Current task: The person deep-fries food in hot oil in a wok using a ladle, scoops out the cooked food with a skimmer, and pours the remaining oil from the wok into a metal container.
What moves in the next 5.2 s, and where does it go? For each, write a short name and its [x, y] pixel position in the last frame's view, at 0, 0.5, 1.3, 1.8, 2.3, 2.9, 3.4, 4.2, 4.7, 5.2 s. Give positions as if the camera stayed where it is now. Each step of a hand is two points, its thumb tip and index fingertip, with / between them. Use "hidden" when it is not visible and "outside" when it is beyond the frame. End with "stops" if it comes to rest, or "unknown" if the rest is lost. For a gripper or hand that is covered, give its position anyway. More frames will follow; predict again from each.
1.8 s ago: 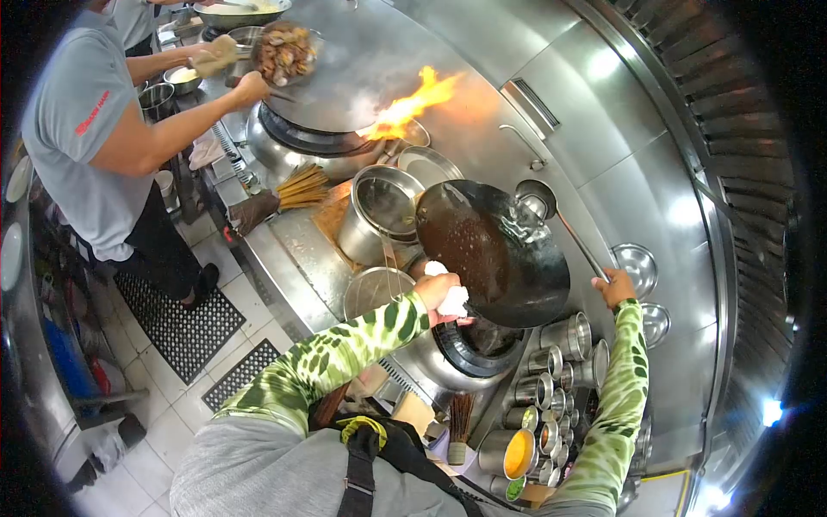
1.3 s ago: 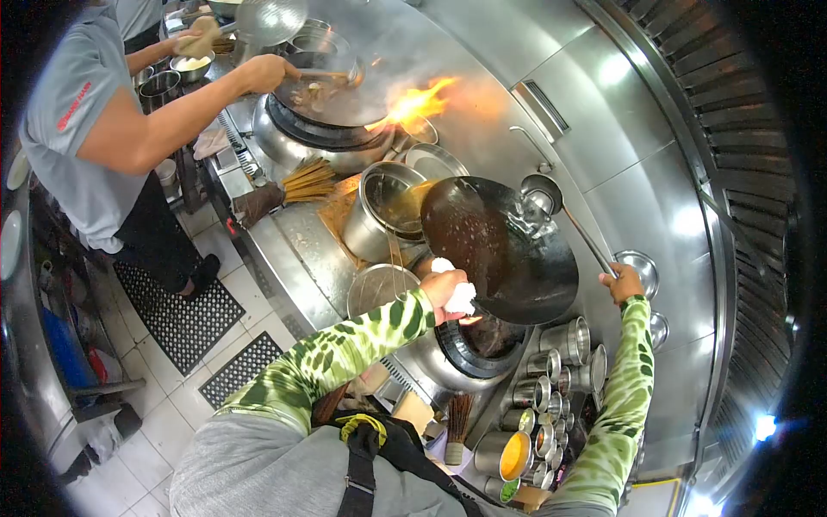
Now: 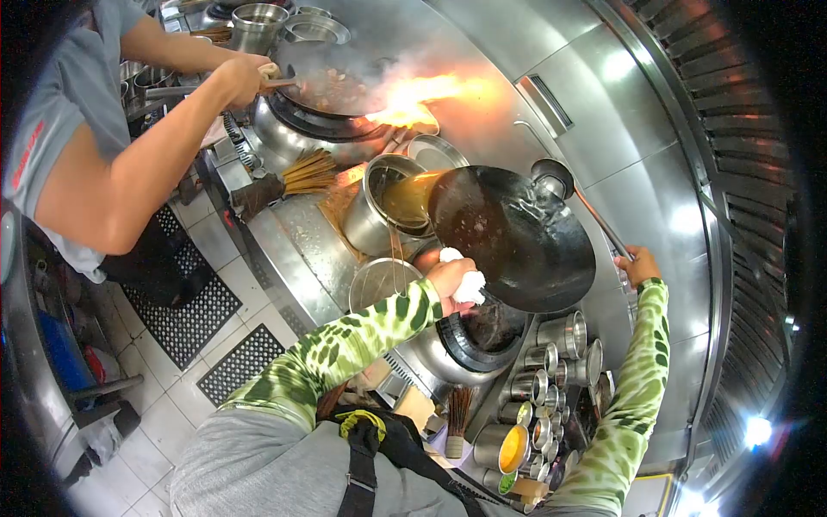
black wok: [512, 239] [515, 236] [525, 220] [520, 215] [500, 286] [495, 304] stops
long-handled steel ladle: [583, 203] [586, 194] [582, 164] [580, 151] [605, 322] [544, 426] [561, 392] [511, 284] [463, 250] [505, 293]
white cloth: [468, 283] [468, 281] [460, 274] [446, 297] [458, 352] [466, 351] [388, 371] [381, 370] stops
fine mesh strainer with wire handle: [397, 194] [397, 194] [397, 194] [397, 194] [397, 194] [397, 194] [397, 194] [399, 180] [397, 154] [412, 131]
left hand: [476, 267]/[478, 271] [476, 264]/[477, 269] [466, 256]/[474, 264] [449, 277]/[467, 289] [471, 345]/[469, 351] [483, 344]/[473, 351] [384, 388]/[397, 356] [404, 261]/[403, 247] [385, 271]/[383, 244] [408, 258]/[405, 231]
right hand: [617, 261]/[626, 252] [623, 251]/[628, 240] [626, 204]/[630, 217] [627, 201]/[631, 215] [564, 389]/[585, 377] [479, 488]/[494, 479] [505, 458]/[522, 444] [503, 354]/[507, 321] [459, 269]/[455, 276] [527, 313]/[515, 313]

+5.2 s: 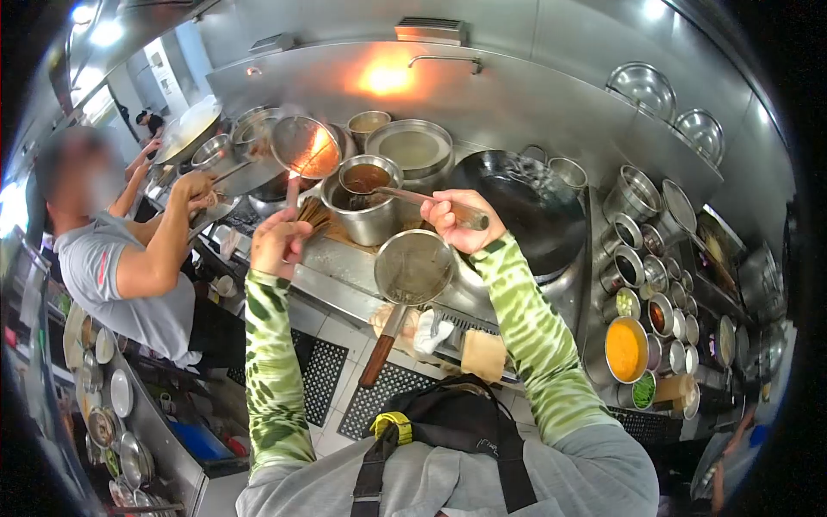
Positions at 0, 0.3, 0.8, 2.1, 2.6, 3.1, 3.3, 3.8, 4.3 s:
long-handled steel ladle: [399, 194] [484, 206] [549, 264] [568, 229] [546, 276] [564, 247] [563, 218] [580, 263] [593, 246]
white cloth: [430, 332] [430, 332] [430, 332] [430, 332] [430, 332] [430, 332] [439, 328] [469, 297] [504, 275]
fine mesh strainer with wire handle: [305, 149] [336, 167] [361, 182] stops
left hand: [296, 224]/[296, 211] [322, 227]/[324, 217] [349, 243]/[359, 236] [576, 508]/[575, 506] [479, 373]/[472, 361] [443, 348]/[427, 319] [442, 339]/[437, 326] [466, 276]/[484, 287] [509, 261]/[510, 263]
right hand: [441, 194]/[431, 202] [525, 222]/[516, 231] [559, 283]/[560, 285] [584, 283]/[579, 257] [577, 345]/[571, 311] [590, 307]/[583, 280] [583, 278]/[577, 253] [600, 350]/[604, 320] [600, 340]/[610, 310]

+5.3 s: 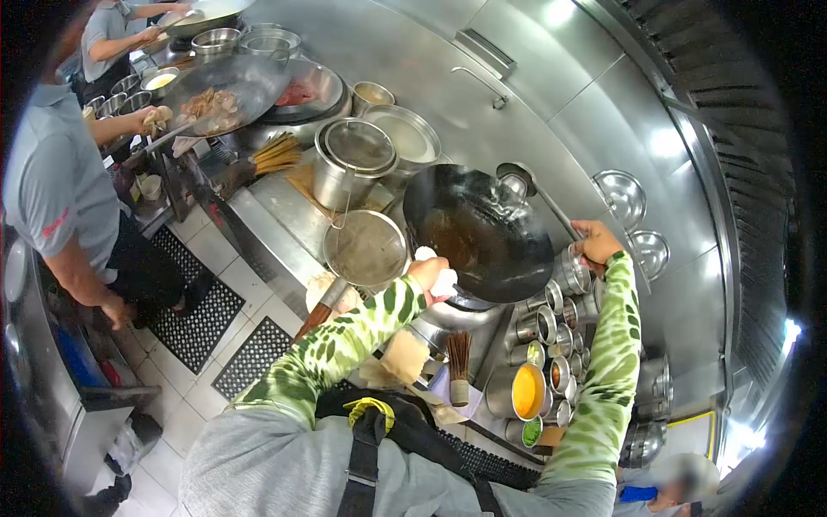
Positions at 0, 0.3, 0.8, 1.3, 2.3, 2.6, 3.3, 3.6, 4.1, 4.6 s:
black wok: [478, 234] [478, 195] [466, 152] [472, 131] [469, 243] stops
long-handled steel ladle: [543, 199] [537, 154] [498, 86] [489, 47] [606, 291] hidden hidden hidden [615, 276] [540, 275]
white cloth: [441, 278] [429, 235] [397, 192] [402, 188] [478, 287] [450, 297] [420, 327] [421, 323] [391, 314] [380, 314]
left hand: [447, 263]/[448, 267] [439, 221]/[441, 224] [407, 182]/[421, 191] [408, 180]/[426, 186] [462, 272]/[459, 278] [445, 307]/[439, 307] [429, 324]/[415, 318] [429, 326]/[409, 312] [396, 331]/[373, 303] [377, 321]/[380, 295]
right hand: [576, 249]/[572, 223] [578, 204]/[571, 178] [551, 131]/[541, 109] [550, 91]/[533, 74] [597, 310]/[595, 309] [588, 309]/[587, 308] [586, 302]/[587, 299] [590, 303]/[592, 299] [608, 306]/[613, 298] [537, 334]/[542, 315]

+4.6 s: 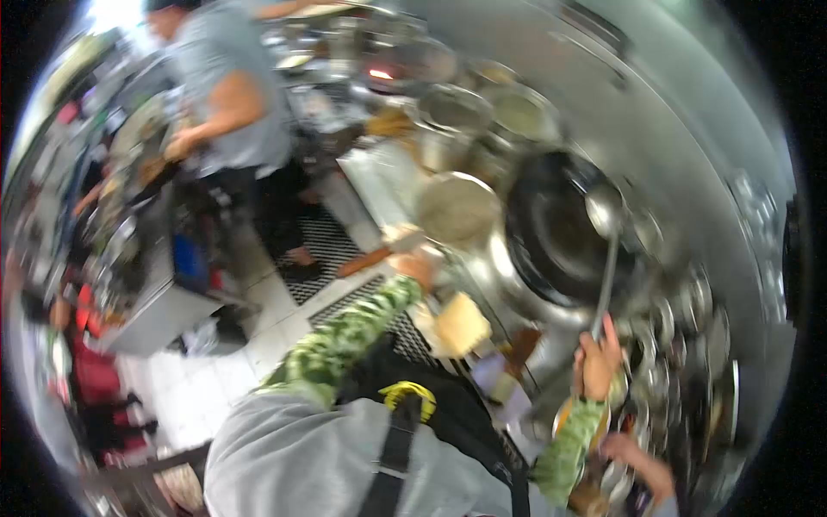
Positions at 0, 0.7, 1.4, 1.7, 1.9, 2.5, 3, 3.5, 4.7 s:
long-handled steel ladle: [610, 258] [546, 263] hidden hidden hidden hidden hidden hidden [467, 292]
left hand: [426, 278]/[436, 253] [392, 348]/[412, 326] [221, 277]/[231, 267] [189, 263]/[195, 259] [189, 260]/[194, 258] [198, 264]/[204, 261] [197, 259]/[203, 254] [199, 259]/[203, 254] [316, 332]/[324, 316]
right hand: [588, 338]/[606, 316] [520, 317]/[536, 294] [224, 233]/[229, 222] [210, 243]/[211, 236] [203, 248]/[205, 242] [208, 252]/[208, 245] [212, 254]/[214, 248] [211, 254]/[210, 247] [334, 316]/[327, 307]

